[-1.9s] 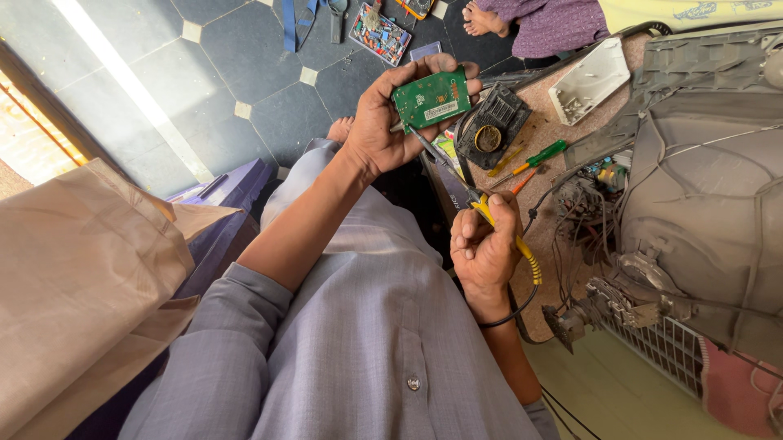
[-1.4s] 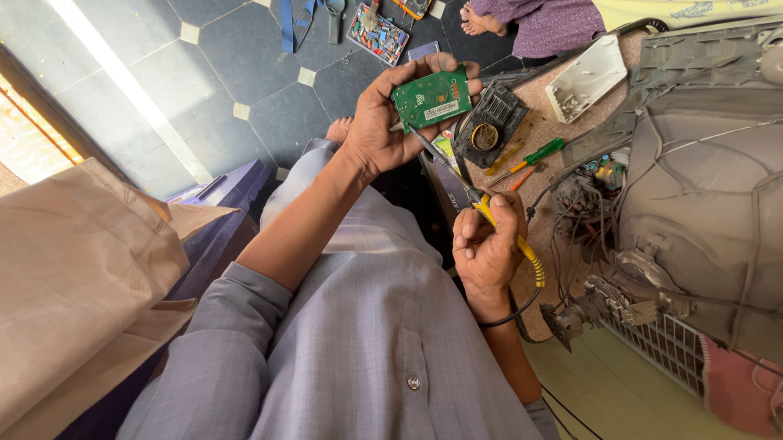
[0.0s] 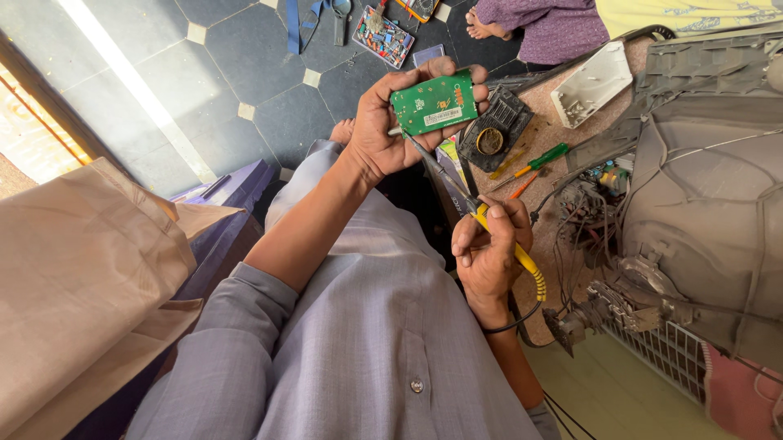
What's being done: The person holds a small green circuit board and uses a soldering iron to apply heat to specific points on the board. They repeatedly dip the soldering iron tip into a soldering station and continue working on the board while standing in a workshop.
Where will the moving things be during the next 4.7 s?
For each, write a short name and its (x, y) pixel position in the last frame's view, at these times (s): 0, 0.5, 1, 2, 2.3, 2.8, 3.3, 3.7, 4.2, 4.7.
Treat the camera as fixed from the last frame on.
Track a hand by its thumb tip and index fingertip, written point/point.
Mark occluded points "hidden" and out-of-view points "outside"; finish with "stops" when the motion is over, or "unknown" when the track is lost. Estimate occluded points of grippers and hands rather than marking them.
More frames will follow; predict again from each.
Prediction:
small green circuit board: (434, 104) (436, 104) (438, 106) (442, 106) (443, 101) (438, 101) (436, 106) (409, 103) (386, 134) (369, 161)
yellow-handled soldering iron: (482, 215) (482, 215) (481, 215) (485, 218) (489, 219) (513, 236) (518, 237) (528, 223) (510, 232) (487, 275)
left hand: (410, 70)/(448, 68) (416, 72)/(455, 69) (419, 71)/(457, 71) (423, 72)/(462, 72) (420, 68)/(462, 62) (409, 68)/(446, 63) (411, 71)/(447, 71) (393, 65)/(415, 78) (386, 101)/(407, 108) (373, 134)/(387, 139)
right hand: (499, 207)/(484, 205) (496, 208)/(484, 207) (498, 207)/(485, 206) (502, 214)/(487, 209) (509, 216)/(494, 215) (529, 229)/(517, 232) (540, 235)/(516, 220) (546, 218)/(537, 238) (521, 232)/(514, 217) (485, 282)/(493, 263)

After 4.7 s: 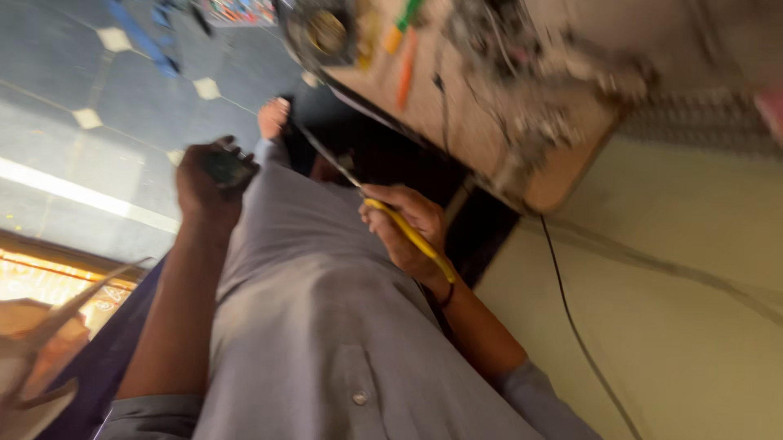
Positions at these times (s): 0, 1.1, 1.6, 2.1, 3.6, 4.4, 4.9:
small green circuit board: (228, 169) (354, 264) (368, 287) (373, 270) (320, 227) (386, 265) (381, 263)
yellow-handled soldering iron: (372, 203) (554, 306) (577, 305) (576, 293) (652, 310) (634, 321) (646, 331)
left hand: (206, 143)/(226, 136) (351, 243)/(359, 242) (359, 268)/(369, 264) (368, 248)/(374, 248) (338, 219)/(345, 211) (389, 247)/(398, 241) (392, 250)/(397, 242)
right hand: (376, 210)/(368, 188) (563, 313)/(566, 301) (582, 312)/(589, 301) (580, 298)/(585, 288) (662, 319)/(659, 309) (644, 330)/(645, 318) (638, 335)/(646, 333)

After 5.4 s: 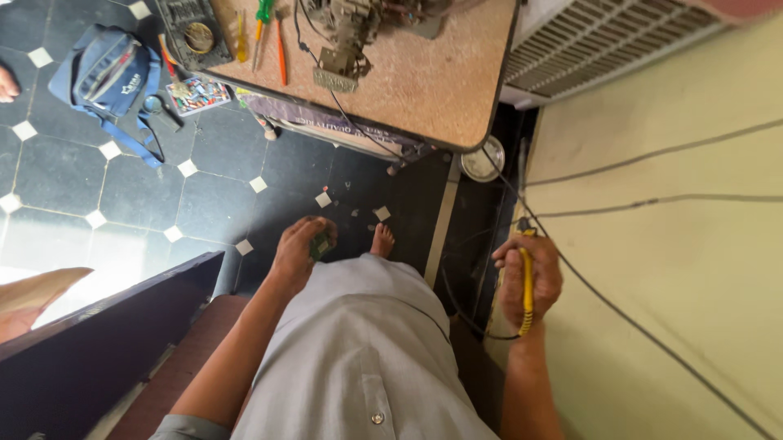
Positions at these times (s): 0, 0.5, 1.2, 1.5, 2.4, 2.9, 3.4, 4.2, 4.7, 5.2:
small green circuit board: (321, 244) (362, 242) (357, 236) (359, 242) (361, 245) (364, 247) (362, 253) (369, 251) (372, 252) (343, 241)
yellow-handled soldering iron: (526, 235) (508, 169) (503, 150) (494, 154) (501, 132) (504, 132) (508, 129) (489, 139) (482, 138) (483, 164)
left hand: (320, 222)/(330, 226) (363, 222)/(369, 221) (351, 218)/(359, 218) (351, 224)/(359, 223) (346, 235)/(354, 228) (349, 237)/(356, 229) (347, 244)/(353, 235) (353, 239)/(362, 231) (355, 243)/(366, 234) (303, 250)/(321, 212)
right hand: (510, 251)/(515, 239) (487, 184)/(495, 172) (487, 165)/(494, 152) (501, 154)/(496, 144) (507, 131)/(505, 133) (509, 129)/(507, 134) (514, 125)/(511, 130) (496, 135)/(492, 137) (488, 134)/(486, 137) (499, 148)/(480, 150)

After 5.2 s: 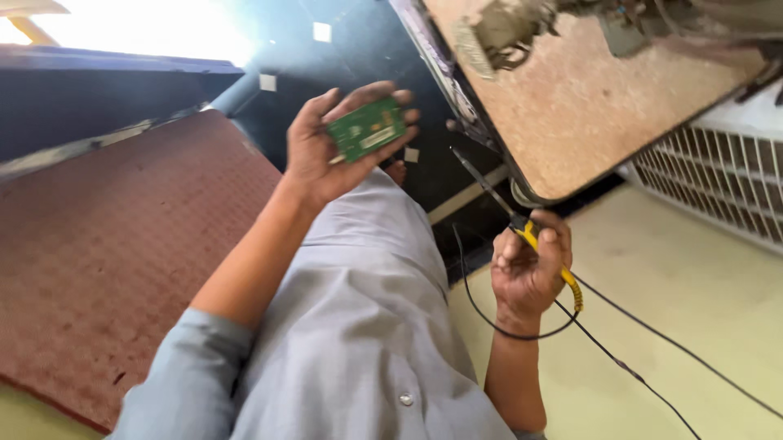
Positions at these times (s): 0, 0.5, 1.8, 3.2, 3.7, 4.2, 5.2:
small green circuit board: (367, 130) (347, 52) outside outside outside outside outside
yellow-handled soldering iron: (525, 230) (471, 194) outside outside outside outside outside
left hand: (331, 88)/(386, 85) (303, 18)/outside outside outside outside outside outside
right hand: (551, 237)/(538, 219) (490, 201)/(477, 179) outside outside outside outside outside

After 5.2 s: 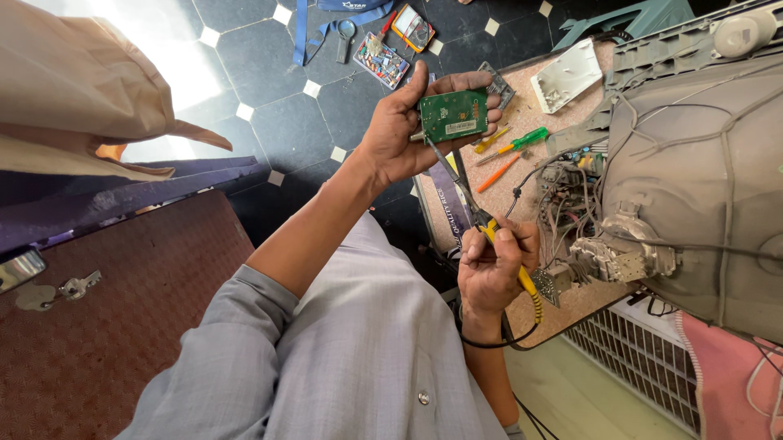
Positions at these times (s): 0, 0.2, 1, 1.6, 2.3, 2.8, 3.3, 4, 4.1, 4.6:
yellow-handled soldering iron: (489, 229) (489, 228) (482, 227) (489, 235) (479, 233) stops
right hand: (506, 232)/(501, 228) (504, 232)/(499, 229) (501, 230)/(491, 225) (502, 241)/(500, 238) (491, 240)/(488, 235) stops

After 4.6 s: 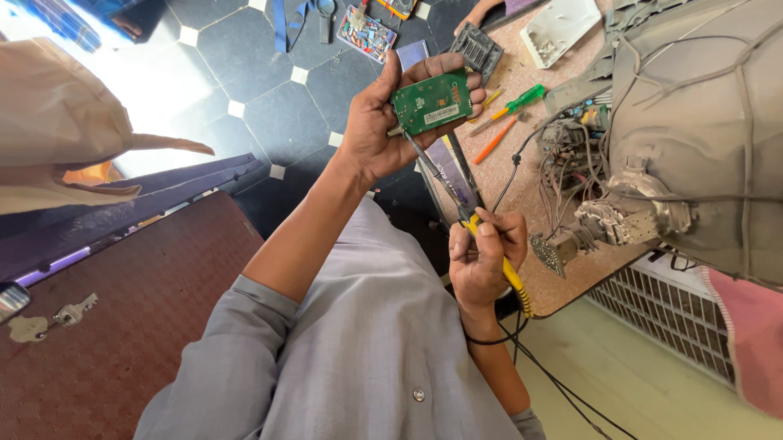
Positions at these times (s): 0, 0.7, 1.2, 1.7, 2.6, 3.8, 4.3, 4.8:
small green circuit board: (432, 103) (433, 102) (433, 104) (432, 107) (427, 115) (458, 269) (525, 309) (575, 375)
yellow-handled soldering iron: (472, 222) (471, 224) (469, 224) (473, 228) (512, 267) (532, 282) (622, 350) (622, 350)
left hand: (384, 47)/(459, 60) (386, 47)/(461, 57) (385, 51)/(461, 62) (386, 52)/(460, 63) (378, 59)/(454, 71) (469, 251)/(464, 257) (547, 286)/(544, 299) (582, 375)/(557, 366)
right hand: (486, 227)/(482, 222) (485, 227)/(481, 219) (481, 230)/(480, 221) (488, 234)/(485, 225) (531, 278)/(523, 257) (492, 282)/(511, 269) (554, 352)/(563, 345) (571, 386)/(575, 382)

